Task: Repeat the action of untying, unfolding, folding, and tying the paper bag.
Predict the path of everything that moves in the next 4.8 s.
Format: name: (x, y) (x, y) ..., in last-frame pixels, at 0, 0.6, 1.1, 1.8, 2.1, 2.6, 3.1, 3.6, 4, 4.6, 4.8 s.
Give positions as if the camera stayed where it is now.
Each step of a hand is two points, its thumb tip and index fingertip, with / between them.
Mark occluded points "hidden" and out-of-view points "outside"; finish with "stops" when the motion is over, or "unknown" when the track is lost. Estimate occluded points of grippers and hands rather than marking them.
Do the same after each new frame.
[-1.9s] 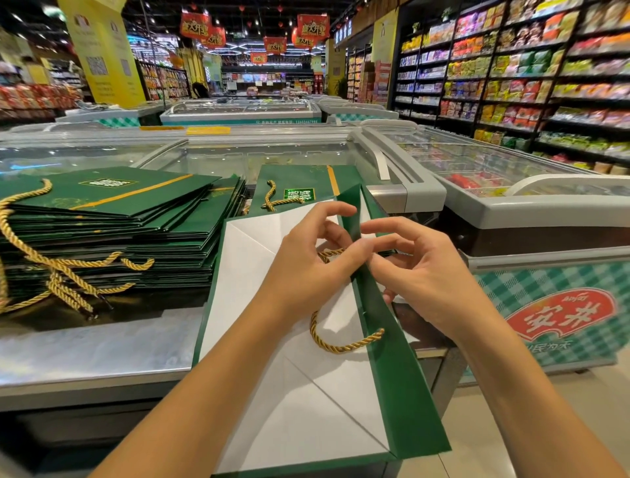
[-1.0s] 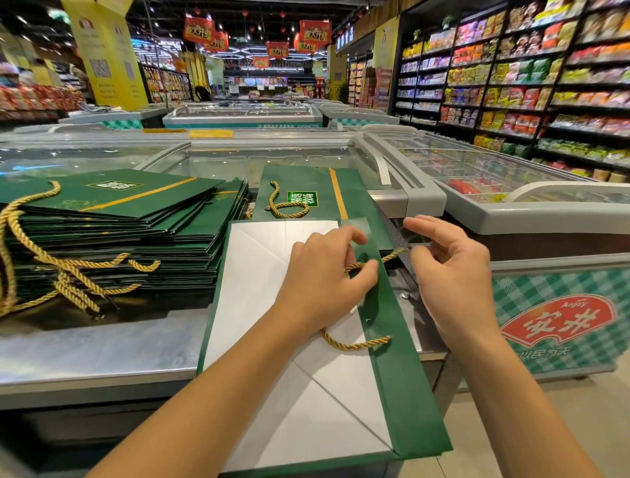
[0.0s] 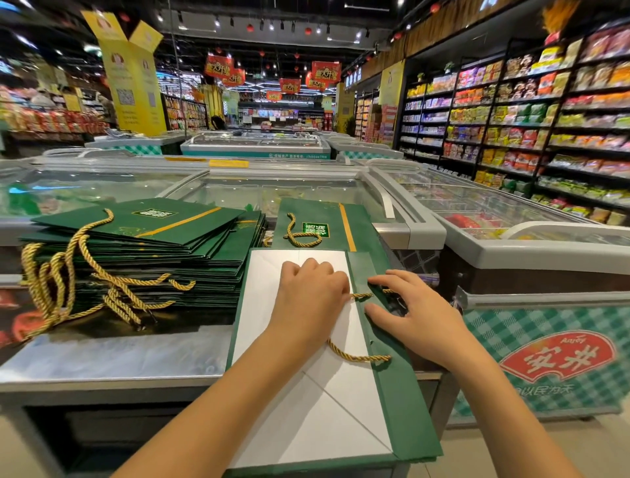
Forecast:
green paper gift bag with gold rope handles: (323, 345) (316, 348) (313, 349) (311, 285) (322, 147) (323, 124) (338, 192) (328, 215) (326, 216) (312, 226) (312, 226)
left hand: (354, 279)/(352, 277) (305, 287)/(307, 293) (276, 303)/(256, 288) (251, 262)/(248, 254) (251, 184)/(253, 188) (253, 156)/(263, 155) (289, 214)/(287, 204) (284, 231)/(281, 231) (316, 214)/(314, 200) (316, 237)/(314, 225) (310, 231)/(306, 230)
right hand: (365, 303)/(366, 274) (365, 303)/(366, 273) (368, 303)/(381, 287) (396, 262)/(396, 270) (407, 190)/(403, 199) (401, 167)/(398, 166) (382, 219)/(385, 206) (367, 239)/(371, 225) (334, 223)/(344, 205) (329, 241)/(337, 227) (332, 238)/(339, 223)

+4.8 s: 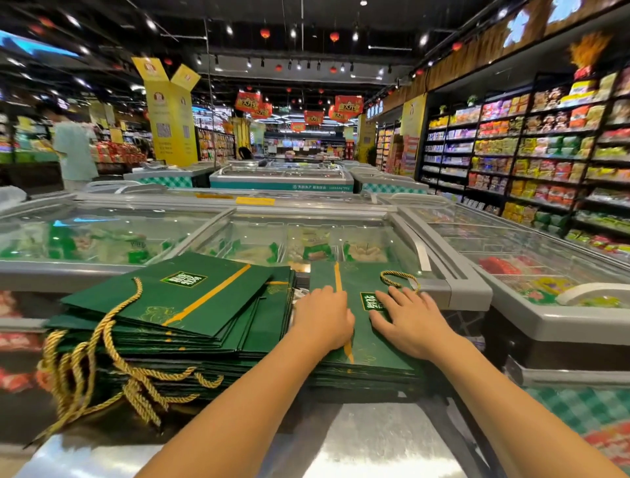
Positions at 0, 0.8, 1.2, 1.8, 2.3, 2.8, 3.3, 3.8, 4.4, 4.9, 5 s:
green paper gift bag with gold rope handles: (175, 292) (178, 289) (170, 279) (269, 268) (375, 342) (369, 364) (369, 364) (370, 360) (381, 391) (406, 474) outside
left hand: (349, 304)/(342, 299) (89, 296)/(82, 296) (75, 285)/(69, 276) (175, 291)/(171, 288) (301, 375)/(296, 371) (287, 382)/(298, 383) (225, 425)/(237, 419) (228, 425)/(238, 420) (297, 382)/(302, 363) (327, 415)/(316, 390) (325, 423)/(316, 401)
right hand: (372, 310)/(377, 289) (203, 302)/(248, 314) (210, 284)/(243, 298) (343, 274)/(345, 280) (439, 353)/(440, 357) (411, 374)/(411, 368) (260, 446)/(264, 431) (307, 396)/(312, 398) (371, 402)/(375, 410) (354, 387)/(363, 391) (348, 376)/(355, 378)

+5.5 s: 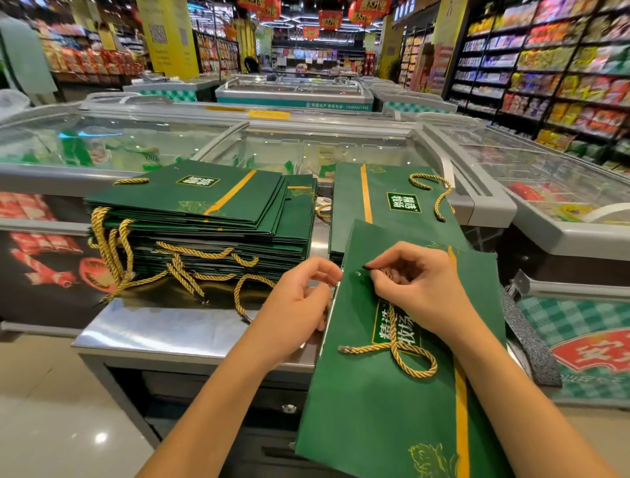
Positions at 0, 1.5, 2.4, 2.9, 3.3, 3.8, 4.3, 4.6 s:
left hand: (330, 287)/(343, 280) (343, 279)/(352, 252) (351, 280)/(355, 255) (320, 263)/(329, 264) (350, 290)/(341, 274) (342, 293)/(332, 278) (341, 293)/(334, 275) (342, 293)/(336, 273)
right hand: (372, 277)/(371, 274) (372, 273)/(374, 262) (369, 272)/(351, 261) (367, 275)/(349, 266) (365, 285)/(343, 268) (383, 262)/(387, 258) (405, 290)/(413, 291) (407, 292)/(407, 295)

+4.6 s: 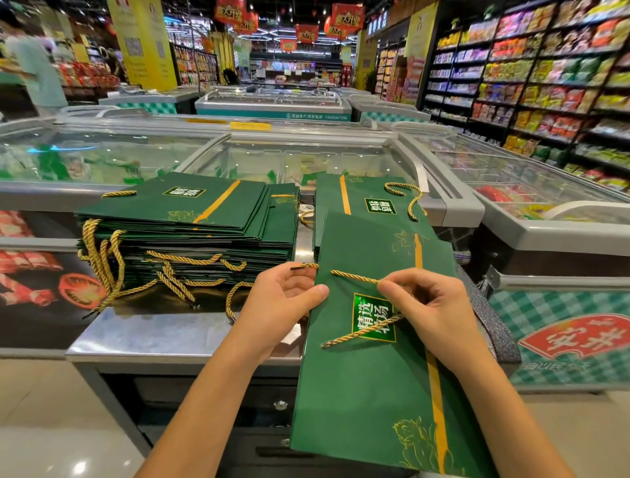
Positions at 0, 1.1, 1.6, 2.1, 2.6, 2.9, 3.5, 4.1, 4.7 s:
green paper gift bag with gold rope handles: (390, 330) (390, 332) (384, 326) (393, 282) (432, 107) (398, 240) (385, 285) (391, 290) (383, 285)
left hand: (325, 290)/(319, 273) (323, 288)/(323, 289) (315, 279)/(321, 283) (317, 238)/(321, 239) (311, 138)/(320, 135) (296, 217)/(312, 212) (314, 285)/(311, 281) (328, 307)/(319, 287) (318, 303)/(310, 285)
right hand: (384, 286)/(383, 288) (402, 272)/(403, 278) (435, 290)/(446, 277) (476, 251)/(477, 247) (565, 125)/(547, 133) (482, 239)/(473, 234) (422, 298)/(427, 277) (336, 245)/(346, 236) (351, 189)/(353, 176)

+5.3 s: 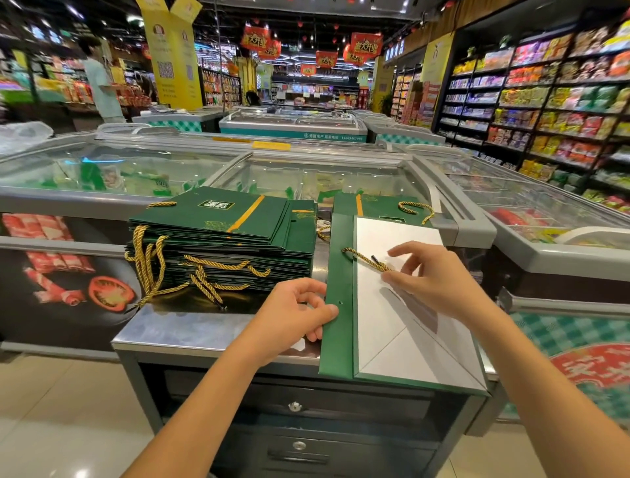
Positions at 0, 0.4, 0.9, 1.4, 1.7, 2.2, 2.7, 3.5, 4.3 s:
left hand: (337, 309)/(334, 292) (336, 309)/(333, 291) (316, 313)/(336, 296) (329, 303)/(339, 288) (334, 302)/(341, 280) (336, 301)/(343, 282) (338, 304)/(344, 291) (308, 277)/(313, 289) (331, 290)/(332, 300)
right hand: (383, 273)/(386, 258) (371, 281)/(371, 276) (357, 301)/(351, 300) (355, 308)/(351, 305) (357, 301)/(354, 296) (360, 298)/(350, 291) (356, 302)/(339, 294) (354, 304)/(338, 279) (374, 278)/(373, 273)

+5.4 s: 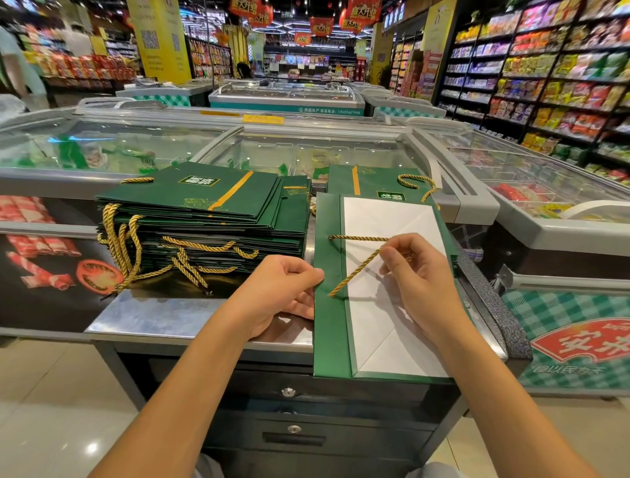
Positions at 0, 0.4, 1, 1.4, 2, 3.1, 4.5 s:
green paper gift bag with gold rope handles: (384, 284) (384, 284) (391, 285) (405, 229) (418, 202) (388, 188) (378, 213)
left hand: (323, 274)/(325, 286) (322, 274)/(325, 287) (320, 267)/(327, 275) (315, 222)/(324, 228) (301, 188)/(327, 166) (349, 192)/(333, 170) (368, 200)/(359, 195)
right hand: (383, 251)/(380, 252) (392, 246)/(396, 235) (454, 267)/(461, 258) (497, 209)/(494, 211) (535, 161)/(513, 166) (429, 190)/(433, 181) (387, 201)/(394, 194)

